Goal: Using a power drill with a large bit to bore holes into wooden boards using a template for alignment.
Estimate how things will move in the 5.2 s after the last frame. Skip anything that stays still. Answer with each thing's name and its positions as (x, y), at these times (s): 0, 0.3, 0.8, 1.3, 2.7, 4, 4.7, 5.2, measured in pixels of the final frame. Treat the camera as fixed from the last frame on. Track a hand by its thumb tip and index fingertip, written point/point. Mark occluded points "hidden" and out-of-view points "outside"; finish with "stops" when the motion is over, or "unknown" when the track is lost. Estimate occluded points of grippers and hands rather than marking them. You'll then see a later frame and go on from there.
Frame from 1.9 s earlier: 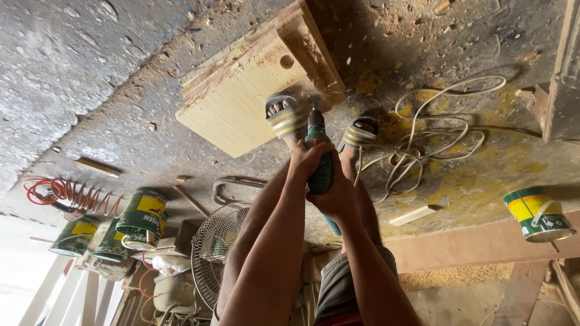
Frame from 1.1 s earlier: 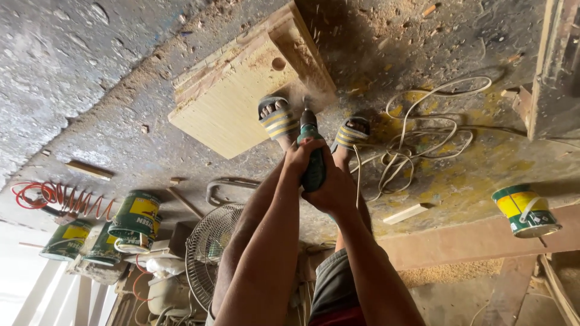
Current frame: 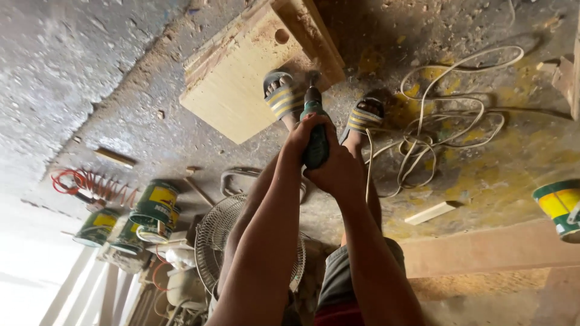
green corded power drill: (314, 131) (345, 220) (379, 268) (327, 163) (300, 125) (302, 123) (303, 122) (300, 117)
left hand: (332, 112)/(332, 121) (342, 165)/(342, 170) (385, 227)/(383, 238) (326, 140)/(310, 132) (314, 112)/(313, 127) (312, 105)/(315, 124) (299, 102)/(315, 124) (301, 98)/(319, 118)
right hand: (306, 173)/(325, 123) (354, 274)/(364, 217) (383, 307)/(402, 265) (326, 207)/(341, 160) (291, 160)/(313, 117) (303, 162)/(317, 118) (304, 162)/(316, 117) (301, 155)/(309, 106)

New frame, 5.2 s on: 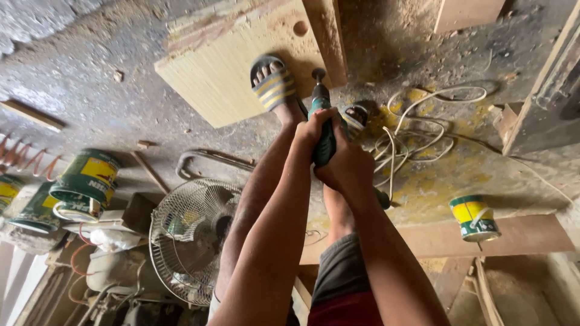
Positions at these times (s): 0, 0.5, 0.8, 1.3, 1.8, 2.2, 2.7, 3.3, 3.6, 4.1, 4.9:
left hand: (331, 110)/(335, 129) (339, 107)/(334, 125) (342, 104)/(338, 120) (337, 104)/(345, 112) (337, 106)/(335, 125) (349, 113)/(332, 127) (343, 109)/(337, 120) (339, 101)/(319, 107) (333, 103)/(323, 112) (337, 105)/(332, 115) (337, 107)/(334, 119)
right hand: (321, 167)/(333, 117) (320, 162)/(334, 118) (316, 161)/(333, 116) (319, 165)/(332, 116) (323, 164)/(335, 116) (322, 167)/(341, 120) (318, 164)/(338, 121) (316, 150)/(332, 111) (322, 155)/(335, 116) (326, 158)/(337, 117) (324, 160)/(333, 121)

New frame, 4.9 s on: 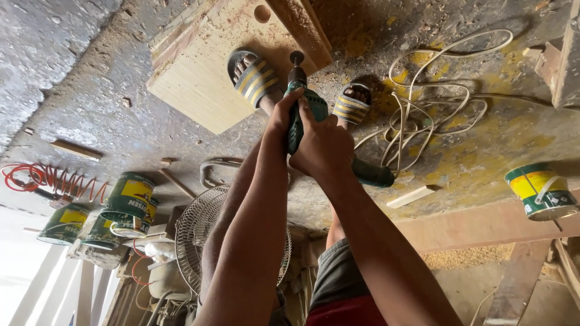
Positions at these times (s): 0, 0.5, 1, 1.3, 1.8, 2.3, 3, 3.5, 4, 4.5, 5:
green corded power drill: (300, 110) (302, 111) (301, 112) (300, 110) (301, 109) (310, 131) (337, 186) (327, 191) (407, 81) (431, 72) (431, 63)
plywood board with two round holes: (225, 67) (225, 67) (225, 67) (225, 67) (225, 67) (225, 67) (225, 67) (225, 67) (225, 67) (221, 76) (77, 96)
left hand: (310, 88)/(313, 101) (317, 88)/(316, 101) (322, 86)/(320, 104) (317, 84)/(314, 101) (320, 84)/(317, 103) (313, 114)/(317, 128) (326, 156)/(330, 164) (319, 170)/(319, 174) (217, 111)/(186, 111) (183, 130)/(179, 120) (104, 185)/(116, 163)
right hand: (299, 146)/(303, 103) (302, 146)/(309, 101) (300, 153)/(306, 104) (296, 150)/(304, 104) (296, 150)/(306, 102) (310, 177)/(314, 122) (350, 216)/(347, 192) (338, 232)/(329, 193) (379, 106)/(413, 80) (409, 75)/(440, 72) (410, 73)/(444, 69)

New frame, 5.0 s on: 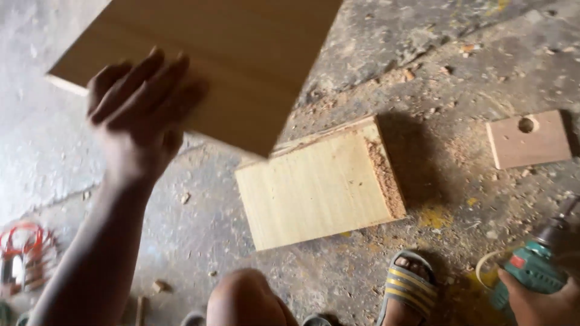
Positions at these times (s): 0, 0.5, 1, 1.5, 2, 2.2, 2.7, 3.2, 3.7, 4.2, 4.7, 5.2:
green corded power drill: (533, 270) (534, 263) (520, 254) (528, 272) stops
plywood board with two round holes: (213, 54) (120, 180) (150, 215) (164, 203) stops
small wooden template with one hole: (528, 139) (528, 139) (528, 139) (528, 139) (528, 139) (528, 139) (528, 139) (526, 131) (534, 127) (524, 131) (368, 187) (375, 193)
left hand: (163, 93)/(195, 84) (119, 230)/(115, 234) (156, 257)/(164, 263) (180, 228)/(161, 239) (230, 193)/(218, 181) (255, 196)/(249, 181) (265, 216)/(261, 186) (264, 213)/(260, 189) (262, 213)/(259, 188) (265, 210)/(261, 185) (358, 213)/(350, 167) (378, 219)/(378, 168)
right hand: (507, 267)/(562, 272) (491, 256)/(550, 260) (468, 233)/(498, 225) (300, 257)/(294, 223) (408, 161)/(429, 139) (311, 232)/(300, 206) (482, 103)/(525, 77) (507, 148)/outside (545, 139)/(556, 120) (544, 139)/(541, 137) (375, 216)/(382, 209) (401, 213)/(411, 189)

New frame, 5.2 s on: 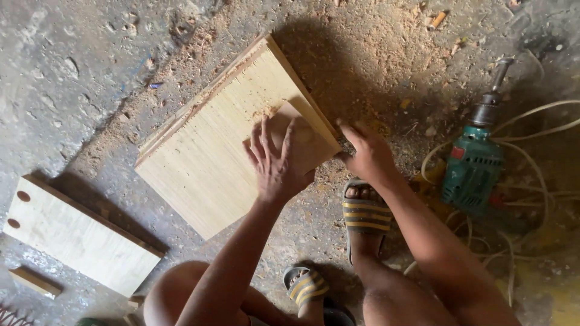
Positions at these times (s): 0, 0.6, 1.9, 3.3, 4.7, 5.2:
green corded power drill: (473, 168) (473, 168) (473, 168) (473, 168) (473, 153) (466, 155)
small wooden template with one hole: (306, 138) (302, 129) (301, 136) (293, 140) (302, 142) (301, 133)
left hand: (315, 170)/(292, 118) (322, 156)/(295, 104) (322, 159)/(297, 104) (279, 116)/(298, 94) (299, 109)/(303, 89) (288, 95)/(297, 84)
right hand: (337, 155)/(339, 125) (325, 152)/(331, 134) (331, 154)/(333, 152) (333, 145)/(331, 141) (446, 161)/(501, 137) (447, 177)/(488, 141)

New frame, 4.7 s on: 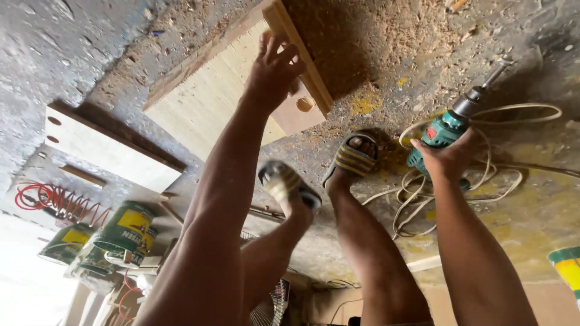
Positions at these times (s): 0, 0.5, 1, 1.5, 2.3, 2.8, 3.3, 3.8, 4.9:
green corded power drill: (442, 134) (428, 146) (312, 201) (300, 188) (289, 171) (287, 167) (288, 168) stops
left hand: (297, 80)/(302, 65) (287, 70)/(297, 64) (328, 186)/(302, 153) (309, 167)/(289, 145) (308, 161)/(305, 177) (296, 152)/(300, 173) (302, 153)/(298, 173) (306, 154)/(299, 172) (310, 156)/(304, 174)
right hand: (418, 137)/(470, 125) (406, 162)/(448, 140) (285, 261)/(328, 184) (286, 252)/(317, 187) (262, 227)/(300, 166) (265, 227)/(302, 164) (264, 227)/(300, 165) (269, 228)/(304, 166) (272, 228)/(305, 167)

